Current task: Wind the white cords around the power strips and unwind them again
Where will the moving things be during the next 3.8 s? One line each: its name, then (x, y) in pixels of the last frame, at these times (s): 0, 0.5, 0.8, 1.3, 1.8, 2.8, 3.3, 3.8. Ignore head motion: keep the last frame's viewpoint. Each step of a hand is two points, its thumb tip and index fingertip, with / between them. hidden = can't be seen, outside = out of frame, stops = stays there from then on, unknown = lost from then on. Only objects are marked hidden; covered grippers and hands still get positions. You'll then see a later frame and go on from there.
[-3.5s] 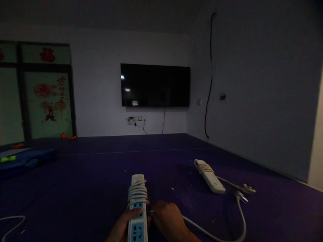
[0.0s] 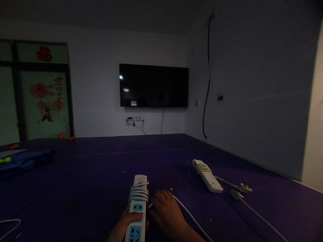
right hand: (151, 212)/(150, 207) (154, 206)/(153, 209) (156, 201)/(155, 205) (157, 198)/(155, 202) (153, 203)/(153, 207) (158, 201)/(156, 204) (161, 194)/(160, 194) (159, 205)/(149, 197)

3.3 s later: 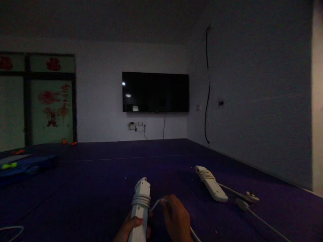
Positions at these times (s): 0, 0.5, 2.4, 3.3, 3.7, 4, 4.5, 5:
left hand: (143, 218)/(148, 214) (137, 211)/(146, 211) (141, 213)/(147, 217) (137, 216)/(152, 223) (137, 213)/(148, 221) (139, 218)/(145, 219) (139, 213)/(146, 218) (136, 208)/(146, 219)
right hand: (163, 201)/(162, 202) (161, 214)/(150, 205) (172, 194)/(168, 193) (156, 217)/(147, 209) (156, 212)/(152, 211) (157, 207)/(155, 210) (163, 202)/(160, 204) (167, 204)/(163, 205)

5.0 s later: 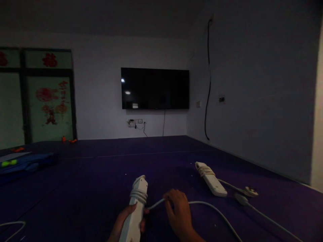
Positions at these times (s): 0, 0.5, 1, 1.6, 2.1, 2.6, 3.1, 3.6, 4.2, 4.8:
white power strip with blue sockets and cord: (135, 211) (140, 211) (138, 211) (138, 212) (143, 210) (136, 209) (133, 208) (139, 209) (140, 211) (142, 210)
left hand: (136, 203)/(146, 214) (138, 211)/(151, 215) (136, 205)/(147, 208) (137, 203)/(146, 206) unknown
right hand: (167, 199)/(163, 200) (154, 215)/(153, 220) (159, 210)/(153, 212) (161, 201)/(156, 202) (165, 197)/(160, 196) (163, 197)/(161, 203) (160, 207)/(154, 204) (158, 214)/(151, 211) (160, 203)/(157, 202) (168, 195)/(164, 192)

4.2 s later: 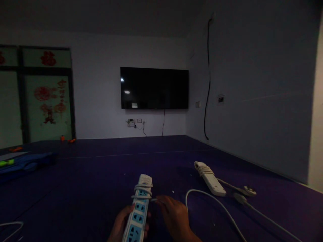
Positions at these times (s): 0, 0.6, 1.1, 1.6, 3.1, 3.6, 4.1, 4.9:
white power strip with blue sockets and cord: (139, 210) (142, 209) (143, 207) (143, 207) (139, 209) (139, 208) (133, 207) (136, 206)
left hand: (138, 204)/(148, 214) (142, 209)/(149, 220) (141, 213)/(146, 217) unknown
right hand: (160, 202)/(157, 201) (167, 194)/(164, 192) (161, 208)/(156, 210) (156, 212)/(147, 208) (169, 195)/(166, 195) (171, 196)/(164, 189) (160, 211)/(156, 210) (155, 214)/(146, 209)

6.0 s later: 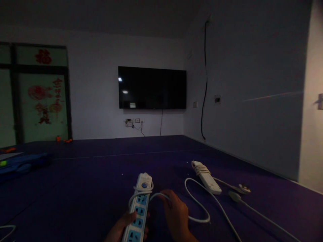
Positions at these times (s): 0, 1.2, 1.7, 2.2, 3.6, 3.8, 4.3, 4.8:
white power strip with blue sockets and cord: (139, 209) (139, 210) (137, 209) (132, 213) (134, 210) (131, 210) (128, 213) (138, 211)
right hand: (161, 197)/(159, 197) (153, 214)/(150, 216) (154, 203)/(153, 206) (163, 195)/(161, 195) (158, 199)/(154, 199) (159, 198)/(155, 199) (156, 201)/(154, 203) (167, 191)/(164, 194)

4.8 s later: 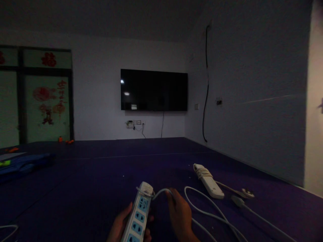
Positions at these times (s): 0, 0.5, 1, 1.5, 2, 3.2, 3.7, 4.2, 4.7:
left hand: (136, 204)/(149, 212) (138, 213)/(142, 206) (136, 221)/(150, 223) unknown
right hand: (168, 194)/(166, 197) (157, 203)/(160, 212) (158, 205)/(158, 213) (166, 201)/(160, 199) (171, 189)/(168, 189) (158, 210)/(148, 195) (160, 209)/(152, 190) (159, 213)/(153, 192) (158, 214)/(153, 192)

